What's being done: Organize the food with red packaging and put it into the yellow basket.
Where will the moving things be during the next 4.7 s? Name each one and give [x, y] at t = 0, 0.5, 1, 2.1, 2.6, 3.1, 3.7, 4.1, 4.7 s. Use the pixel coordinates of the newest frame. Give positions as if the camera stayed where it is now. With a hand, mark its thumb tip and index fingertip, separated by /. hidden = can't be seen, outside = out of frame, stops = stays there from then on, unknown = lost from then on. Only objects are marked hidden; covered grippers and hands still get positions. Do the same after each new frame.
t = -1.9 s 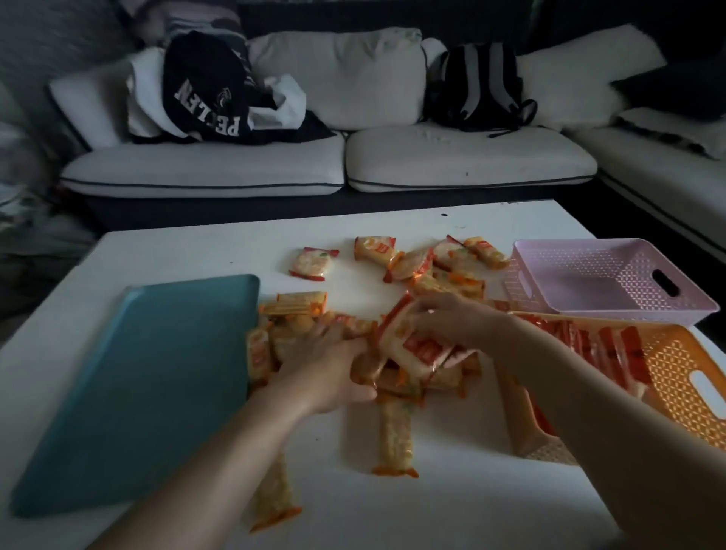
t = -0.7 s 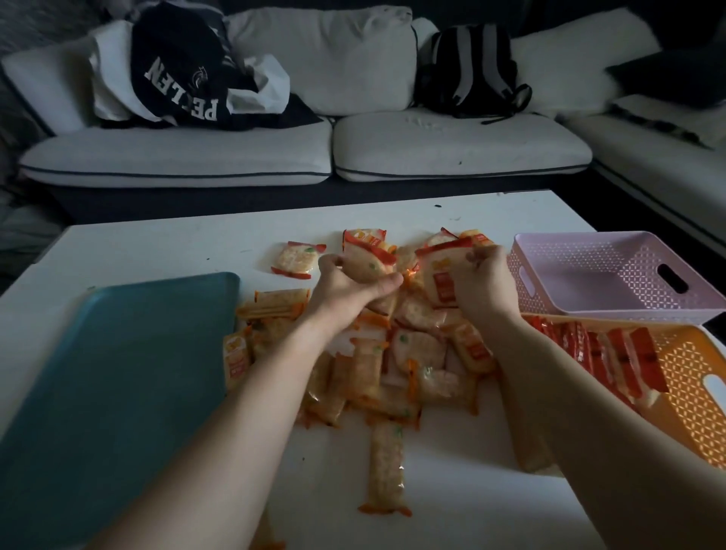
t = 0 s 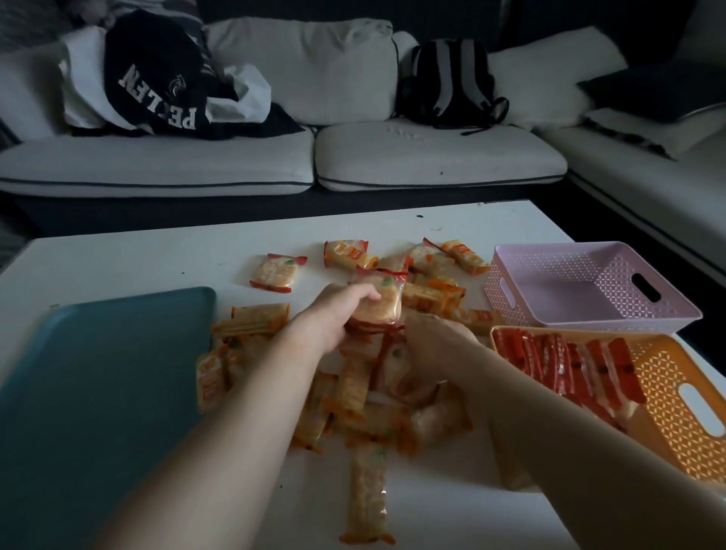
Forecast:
stack of red-edged cracker packets: [378, 299] [406, 277] [370, 230] [295, 249] [281, 222] [280, 248] [314, 252] [331, 230] hidden
red-edged round cracker packet: [399, 369] [401, 322] hidden hidden hidden hidden hidden hidden hidden
red-edged round cracker packet: [278, 272] [278, 272] [278, 272] [290, 245] hidden hidden hidden hidden hidden
red-edged round cracker packet: [429, 259] [429, 259] hidden [405, 207] [375, 272] [366, 296] [384, 308] [394, 274] outside
left hand: [379, 298]/[378, 298] [401, 280]/[401, 287] [367, 251]/[371, 250] [317, 272]/[299, 261] [303, 242]/[290, 237] [311, 263]/[296, 261] [342, 268]/[338, 260] [343, 248]/[342, 247] outside/[705, 314]
right hand: [398, 385]/[405, 340] [412, 320]/[411, 312] [398, 257]/[400, 258] [405, 207]/[413, 208] [371, 259]/[380, 254] [371, 284]/[367, 265] [385, 297]/[393, 274] [391, 265]/[390, 266] outside

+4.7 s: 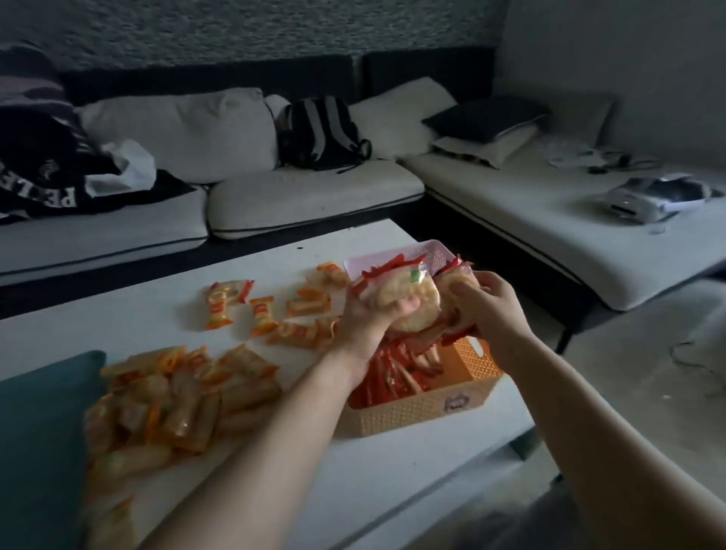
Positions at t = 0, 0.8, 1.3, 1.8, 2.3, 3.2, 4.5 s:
stack of red-edged cracker packets: [403, 297] [469, 320] [426, 315] [426, 315] [426, 315] [389, 328] [432, 345]
red-edged round cracker packet: [456, 297] [452, 358] [452, 357] [431, 327] [413, 369] hidden hidden
left hand: [422, 305]/[413, 278] [422, 323]/[417, 318] [408, 356]/[416, 354] [419, 398]/[400, 387] [379, 386]/[384, 389] [372, 336]/[361, 323] [416, 345]/[407, 338]
right hand: [453, 287]/[459, 280] [433, 341]/[438, 307] [440, 345]/[443, 325] [429, 312]/[433, 302] [398, 349]/[416, 343] [377, 363]/[409, 362] [476, 273]/[471, 277]

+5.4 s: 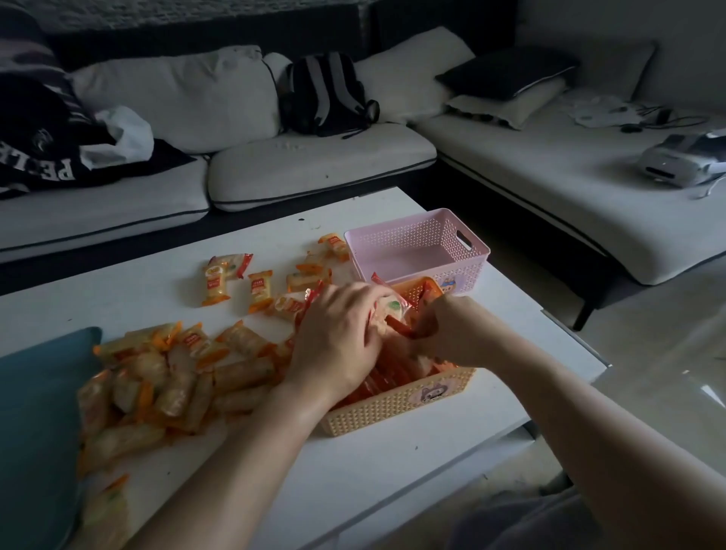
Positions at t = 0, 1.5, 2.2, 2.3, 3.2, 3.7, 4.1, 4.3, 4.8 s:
stack of red-edged cracker packets: [388, 312] hidden [387, 309] [375, 311] [376, 303] [376, 303] [385, 309] [378, 298] [423, 278]
left hand: [370, 324]/[387, 295] [375, 308]/[369, 271] [365, 304]/[374, 289] [354, 317]/[340, 276] [450, 345]/[449, 335] [420, 343]/[438, 339] [372, 313]/[371, 270] [384, 304]/[374, 284] [393, 300]/[391, 303]
right hand: [398, 342]/[424, 346] [403, 290]/[396, 291] [419, 338]/[427, 329] [427, 333]/[420, 334] [474, 291]/[464, 260] [467, 327]/[463, 297] [451, 324]/[450, 323] [439, 293]/[430, 291] [429, 271]/[438, 274]

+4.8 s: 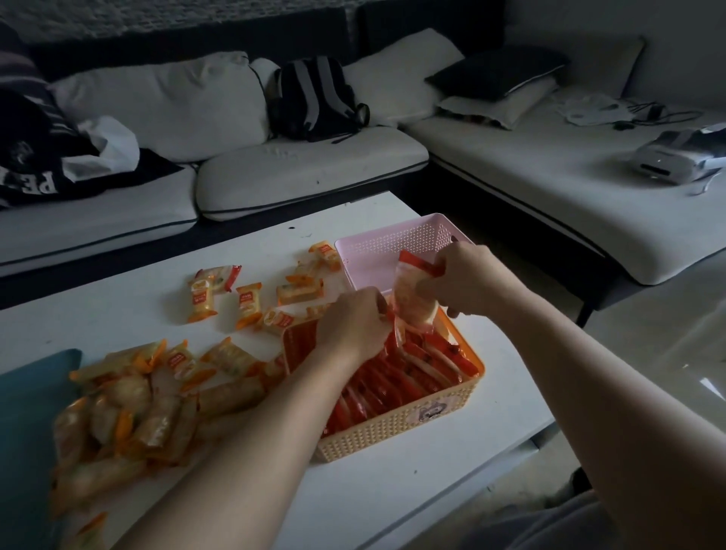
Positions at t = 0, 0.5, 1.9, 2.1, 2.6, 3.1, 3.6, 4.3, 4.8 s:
stack of red-edged cracker packets: [416, 290] [404, 301] [424, 304] [439, 281] [413, 310] [393, 317] [392, 321] hidden hidden
orange-edged long snack packet: [225, 486] [225, 486] [225, 486] [225, 486] [225, 486] [225, 486] [225, 486] [225, 486] [243, 488]
left hand: [386, 313]/[384, 316] [402, 301]/[382, 320] [417, 331]/[400, 302] [417, 307]/[402, 291] [399, 307]/[403, 303] [366, 322]/[354, 317] [378, 322]/[375, 330] [195, 534]/[200, 455] [129, 479]/[137, 416]
right hand: [423, 282]/[432, 285] [417, 298]/[429, 303] [429, 270]/[437, 267] [452, 259]/[460, 237] [426, 309]/[437, 315] [402, 308]/[409, 310] [417, 310]/[418, 315] [292, 450]/[279, 413] [193, 470]/[192, 410]

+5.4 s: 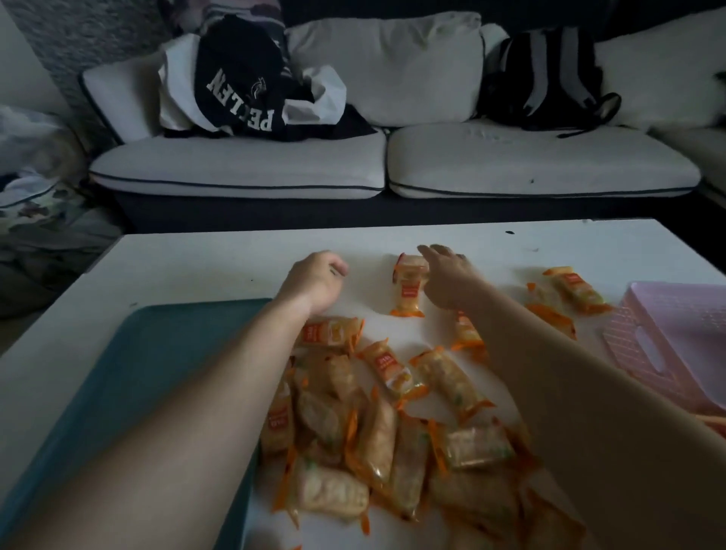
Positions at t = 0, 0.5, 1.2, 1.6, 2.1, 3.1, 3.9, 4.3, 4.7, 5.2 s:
red-edged round cracker packet: [413, 268] [416, 268] [398, 354] [386, 355] [424, 381] outside outside outside outside outside
red-edged round cracker packet: hidden hidden [320, 381] [332, 377] [359, 365] outside outside stops
left hand: [333, 276]/[349, 276] [328, 320]/[320, 310] [303, 380]/[305, 377] [325, 420]/[317, 357] [404, 416]/[364, 369] outside outside outside outside outside
right hand: [435, 279]/[421, 246] [411, 268]/[429, 256] [405, 359]/[388, 381] [375, 350]/[373, 370] [435, 406]/[415, 409] outside outside outside outside outside

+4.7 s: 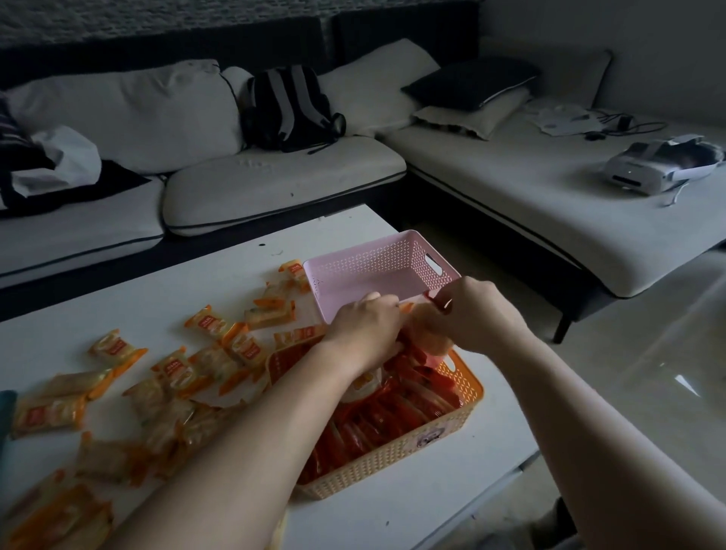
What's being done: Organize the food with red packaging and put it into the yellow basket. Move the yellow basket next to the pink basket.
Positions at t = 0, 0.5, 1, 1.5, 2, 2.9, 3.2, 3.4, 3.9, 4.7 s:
yellow plastic basket: [380, 403] [380, 403] [380, 403] [380, 403] [380, 403] [380, 403] [380, 403] [380, 403] [378, 394] [209, 382]
red-edged round cracker packet: [427, 329] [413, 336] [404, 340] hidden hidden hidden hidden hidden hidden hidden
red-edged round cracker packet: [363, 383] [363, 383] [356, 364] [408, 308] [468, 351] [460, 364] [459, 376] [454, 373] hidden hidden
left hand: [402, 332]/[407, 323] [400, 323]/[417, 319] [375, 392]/[352, 315] [430, 306]/[404, 279] [433, 367]/[450, 362] [440, 357]/[457, 358] [439, 361]/[449, 362] [440, 358]/[443, 358] [298, 369]/[273, 351] [82, 409]/[90, 415]
right hand: [427, 302]/[436, 306] [436, 327]/[438, 330] [397, 308]/[405, 320] [424, 274]/[420, 316] [466, 331]/[457, 318] [459, 351]/[462, 346] [458, 356]/[465, 355] [456, 352]/[462, 349] [443, 358]/[448, 360] [285, 324]/[299, 359]

